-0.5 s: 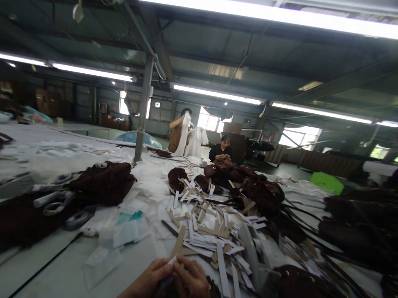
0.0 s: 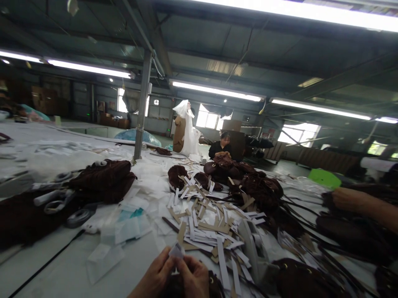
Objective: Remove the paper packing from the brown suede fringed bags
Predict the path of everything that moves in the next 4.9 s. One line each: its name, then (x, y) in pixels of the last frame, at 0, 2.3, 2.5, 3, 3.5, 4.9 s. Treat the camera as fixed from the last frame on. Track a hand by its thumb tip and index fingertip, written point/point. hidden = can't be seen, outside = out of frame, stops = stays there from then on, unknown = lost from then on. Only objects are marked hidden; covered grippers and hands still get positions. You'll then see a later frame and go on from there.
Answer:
brown suede bag with eyelets: (177, 288) outside stops
left hand: (175, 254)/(177, 254) (178, 258)/(176, 261) (178, 258)/(176, 259) (179, 258)/(181, 265) (179, 263)/(181, 267) (172, 250)/(174, 263)
right hand: (176, 256)/(175, 262) (272, 273)/(274, 286) (270, 275)/(272, 292) (216, 276)/(214, 283) (181, 261)/(181, 283) (178, 260)/(173, 266)

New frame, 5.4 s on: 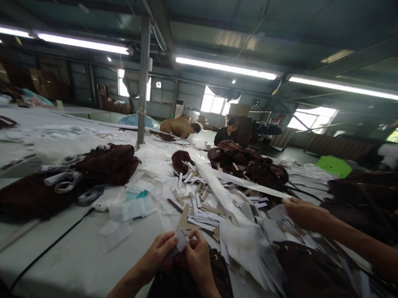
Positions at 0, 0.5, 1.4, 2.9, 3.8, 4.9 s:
paper-wrapped strap with buckle: (180, 240) (176, 230) (166, 222) (165, 228) (183, 247) (190, 248)
left hand: (178, 233)/(179, 241) (177, 230)/(177, 238) (164, 210)/(172, 220) (163, 215)/(166, 227) (184, 241)/(184, 250) (182, 259)/(192, 261)
right hand: (181, 236)/(186, 236) (180, 233)/(177, 231) (206, 217)/(198, 219) unknown

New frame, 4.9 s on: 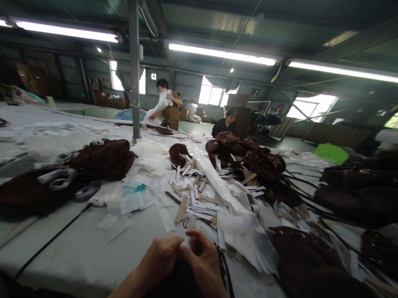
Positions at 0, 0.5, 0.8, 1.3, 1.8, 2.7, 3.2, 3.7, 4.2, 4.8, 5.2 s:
paper-wrapped strap with buckle: (186, 237) (182, 241) (176, 238) (175, 228) (176, 228) (173, 235) (166, 221) (189, 244) (194, 238) (202, 228) (204, 244)
left hand: (178, 247)/(188, 248) (183, 242)/(190, 251) (188, 244)/(188, 251) (183, 228)/(181, 237) (188, 233)/(186, 241) (179, 215)/(180, 222) (171, 219)/(176, 226) (176, 251)/(185, 268) (174, 243)/(172, 251) (197, 236)/(198, 239) (196, 245)/(192, 258)
right hand: (182, 246)/(186, 235) (186, 258)/(189, 243) (184, 265)/(185, 246) (177, 257)/(185, 245) (178, 253)/(183, 246) (186, 245)/(181, 243) (213, 251)/(212, 244) unknown

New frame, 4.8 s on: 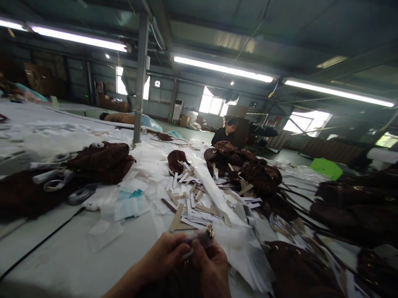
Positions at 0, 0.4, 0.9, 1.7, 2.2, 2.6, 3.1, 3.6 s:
paper-wrapped strap with buckle: (197, 238) (199, 254) (195, 258) (194, 239) (188, 244) (186, 236) (179, 229) (179, 238)
left hand: (192, 246)/(193, 249) (191, 255)/(186, 268) (189, 257)/(190, 269) (189, 243)/(180, 255) (181, 247)/(175, 254) (180, 239)/(179, 250) (177, 229)/(181, 235) (183, 233)/(178, 246)
right hand: (194, 238)/(194, 236) (211, 244)/(212, 236) (208, 252)/(208, 244) (216, 225)/(216, 218) (200, 215)/(198, 223) unknown

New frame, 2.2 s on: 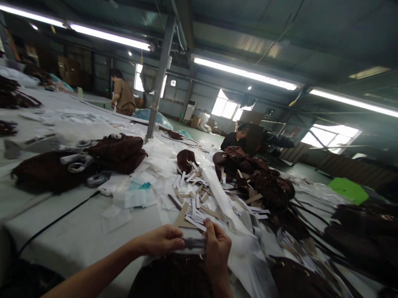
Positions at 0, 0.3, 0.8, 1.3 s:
paper-wrapped strap with buckle: (193, 243) (192, 235) (185, 228) (184, 236)
left hand: (187, 245)/(180, 251) (186, 237)/(184, 248) (184, 227)/(187, 234) (190, 232)/(183, 244)

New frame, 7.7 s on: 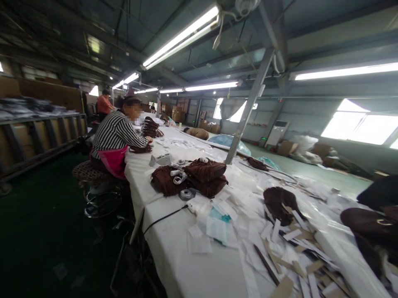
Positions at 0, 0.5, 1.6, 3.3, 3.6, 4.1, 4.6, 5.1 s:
paper-wrapped strap with buckle: hidden outside outside (257, 294) (256, 293) outside outside outside
small cardboard strip: hidden hidden hidden (314, 291) (311, 297) outside outside hidden

